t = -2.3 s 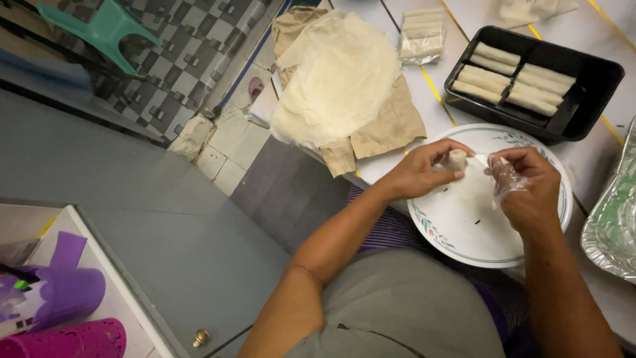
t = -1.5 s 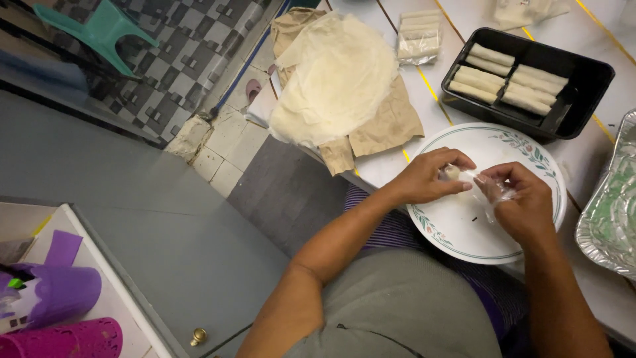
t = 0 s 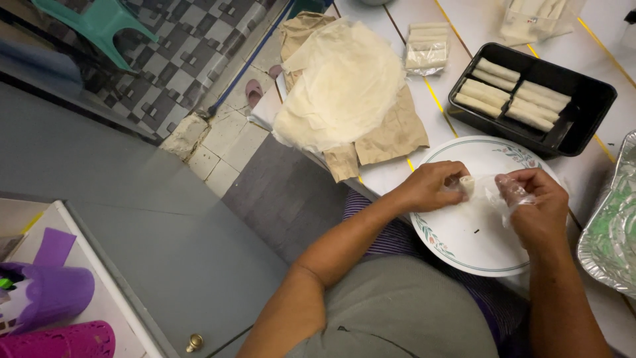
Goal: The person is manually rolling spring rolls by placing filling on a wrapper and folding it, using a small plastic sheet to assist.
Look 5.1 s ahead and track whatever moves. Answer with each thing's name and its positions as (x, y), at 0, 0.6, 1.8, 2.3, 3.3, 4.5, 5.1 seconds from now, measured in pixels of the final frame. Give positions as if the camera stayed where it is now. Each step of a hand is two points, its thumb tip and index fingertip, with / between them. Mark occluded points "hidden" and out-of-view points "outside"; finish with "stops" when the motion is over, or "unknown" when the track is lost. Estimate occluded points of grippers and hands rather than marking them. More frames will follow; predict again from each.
spring roll: (466, 185) (464, 182) (465, 171) (465, 164) (464, 163) (450, 158) (441, 172)
small clear plastic bag: (496, 194) (494, 189) (493, 184) (496, 176) (497, 173) (477, 163) (469, 165)
left hand: (464, 199)/(465, 186) (474, 197)/(473, 185) (448, 163)/(451, 164) (446, 153)/(448, 154) (440, 152)/(438, 154) (428, 141)/(424, 147) (433, 152)/(434, 139)
right hand: (497, 182)/(502, 181) (494, 172)/(499, 180) (506, 166)/(507, 172) (509, 160)/(512, 169) (517, 152)/(518, 164) (498, 143)/(507, 152) (479, 152)/(487, 159)

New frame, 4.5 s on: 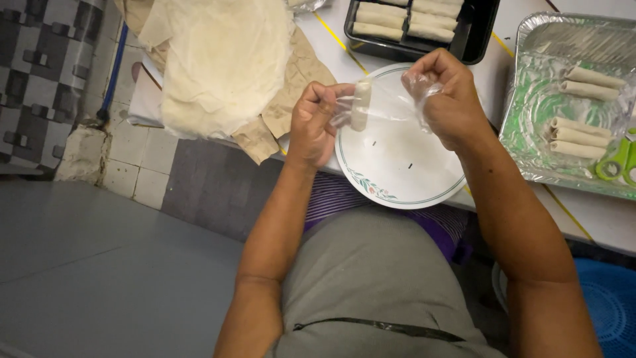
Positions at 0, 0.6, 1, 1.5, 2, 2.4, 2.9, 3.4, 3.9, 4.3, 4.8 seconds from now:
spring roll: (361, 105) (359, 121) (358, 134) (365, 138) (366, 138) (371, 136) (383, 148) (383, 146) (386, 149) (386, 146) (389, 151)
small clear plastic bag: (390, 103) (384, 105) (388, 122) (389, 123) (392, 127) (384, 128) (387, 129) (384, 133) (387, 133) stops
left hand: (333, 94)/(331, 101) (343, 102)/(341, 86) (365, 120)/(364, 113) (368, 126)/(366, 123) (378, 135)/(378, 135) (382, 137)/(377, 111) (394, 141)/(380, 118) (371, 124)/(371, 124) (381, 132)/(379, 128) (373, 139)/(374, 131) (381, 143)/(378, 129)
right hand: (404, 73)/(415, 82) (389, 88)/(399, 93) (384, 96)/(396, 102) (384, 98)/(396, 107) (386, 102)/(399, 110) (383, 116)/(396, 121) (397, 129)/(392, 114) (393, 131)/(396, 123) (388, 135)/(391, 128) (394, 140)/(394, 132) (395, 138)/(396, 131)

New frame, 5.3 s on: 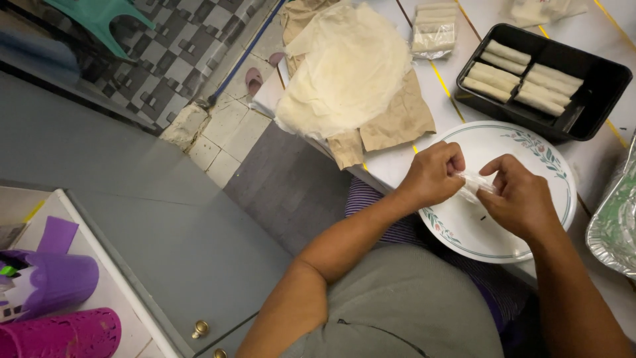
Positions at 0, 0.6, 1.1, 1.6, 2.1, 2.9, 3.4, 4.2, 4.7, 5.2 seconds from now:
spring roll: (468, 193) (479, 210) (470, 194) (461, 177) (451, 160) (450, 154) (450, 156) (443, 154) (453, 145) (476, 137)
small clear plastic bag: (475, 185) (477, 185) (485, 182) (492, 182) (490, 162) (483, 155) (482, 154) (477, 159) (483, 157) (501, 147)
left hand: (454, 178)/(456, 172) (464, 180)/(466, 170) (471, 183)/(475, 171) (489, 192)/(492, 177) (446, 162)/(427, 132) (443, 159)/(446, 140) (436, 142)/(445, 143) (445, 136)/(449, 139) (452, 128)/(453, 134) (479, 122)/(477, 127)
right hand: (481, 193)/(484, 179) (462, 202)/(474, 190) (455, 207)/(474, 193) (475, 195)/(478, 195) (486, 160)/(466, 155) (492, 158)/(483, 141) (516, 154)/(487, 147) (467, 167)/(456, 167) (471, 169)/(458, 164) (492, 159)/(484, 156)

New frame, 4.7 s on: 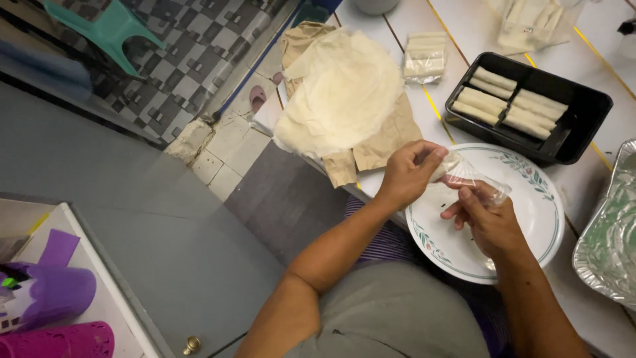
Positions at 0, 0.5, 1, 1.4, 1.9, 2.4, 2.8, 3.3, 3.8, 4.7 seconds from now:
spring roll: (444, 167) (466, 159) (489, 164) (503, 165) (493, 167) (489, 165) (492, 164) (484, 168) stops
small clear plastic bag: (473, 179) (490, 170) (511, 172) (523, 172) (514, 175) (507, 176) (514, 173) (501, 178) stops
left hand: (442, 151)/(444, 156) (467, 145)/(466, 151) (494, 148)/(490, 145) (488, 167)/(485, 165) (485, 161)/(483, 160) (465, 166)/(462, 155) (469, 166)/(465, 153) (462, 171)/(462, 157) (462, 165)/(461, 155) (458, 165)/(456, 154)
right hand: (461, 190)/(449, 185) (482, 181)/(475, 178) (501, 184)/(493, 174) (512, 182)/(506, 171) (498, 186)/(486, 173) (500, 185)/(489, 172) (502, 182)/(491, 168) (497, 186)/(485, 176) (496, 180)/(484, 171) (490, 181)/(483, 176)

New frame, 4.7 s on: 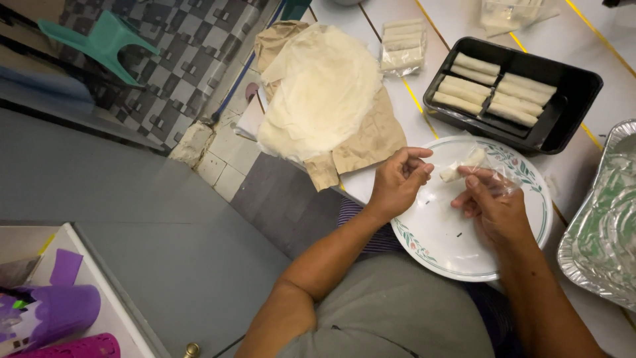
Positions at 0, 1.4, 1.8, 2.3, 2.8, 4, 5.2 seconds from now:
spring roll: (463, 165) (461, 171) (450, 178) (447, 176) (449, 190) (422, 200) (417, 203)
small clear plastic bag: (480, 170) (481, 178) (472, 182) (474, 183) (473, 185) (445, 200) (436, 205)
left hand: (430, 166)/(429, 154) (433, 164)/(435, 162) (434, 171)/(433, 161) (434, 169)/(435, 167) (447, 178)/(451, 165) (435, 186)/(431, 190) (423, 189)/(420, 194)
right hand: (468, 179)/(461, 174) (461, 178)/(457, 186) (448, 189)/(450, 191) (454, 189)/(456, 189) (463, 190)/(454, 195) (421, 207)/(428, 203) (419, 211)/(423, 202)

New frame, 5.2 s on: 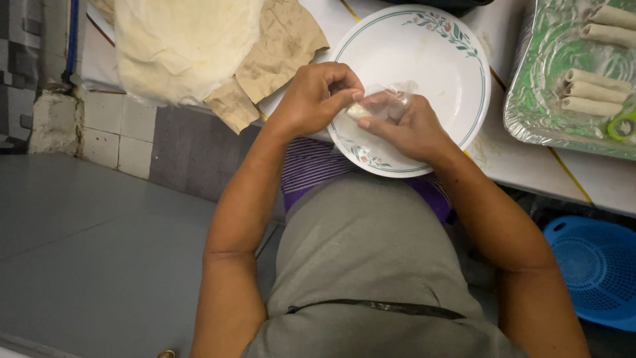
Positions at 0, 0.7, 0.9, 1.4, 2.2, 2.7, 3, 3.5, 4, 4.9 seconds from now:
spring roll: (358, 111) (358, 117) (359, 118) (356, 119) (354, 114) (358, 121) (368, 110) (373, 100) (367, 93) (397, 81)
small clear plastic bag: (380, 107) (378, 116) (377, 119) (375, 122) (377, 112) (382, 114) (394, 100) (396, 91) (388, 91) (413, 76)
left hand: (361, 92)/(358, 100) (378, 96)/(365, 103) (366, 94)/(363, 99) (367, 94)/(361, 100) (366, 94)/(364, 97) (374, 96)/(372, 100) (379, 90)/(378, 79) (354, 94)/(358, 83) (345, 68)/(347, 56) (364, 84)/(358, 63)
right hand: (362, 121)/(363, 109) (362, 124)/(356, 104) (357, 130)/(356, 121) (354, 128)/(350, 127) (361, 119)/(360, 116) (364, 121)/(358, 120) (369, 107)/(365, 99) (395, 81)/(379, 78) (395, 89)/(386, 108) (422, 82)/(414, 90)

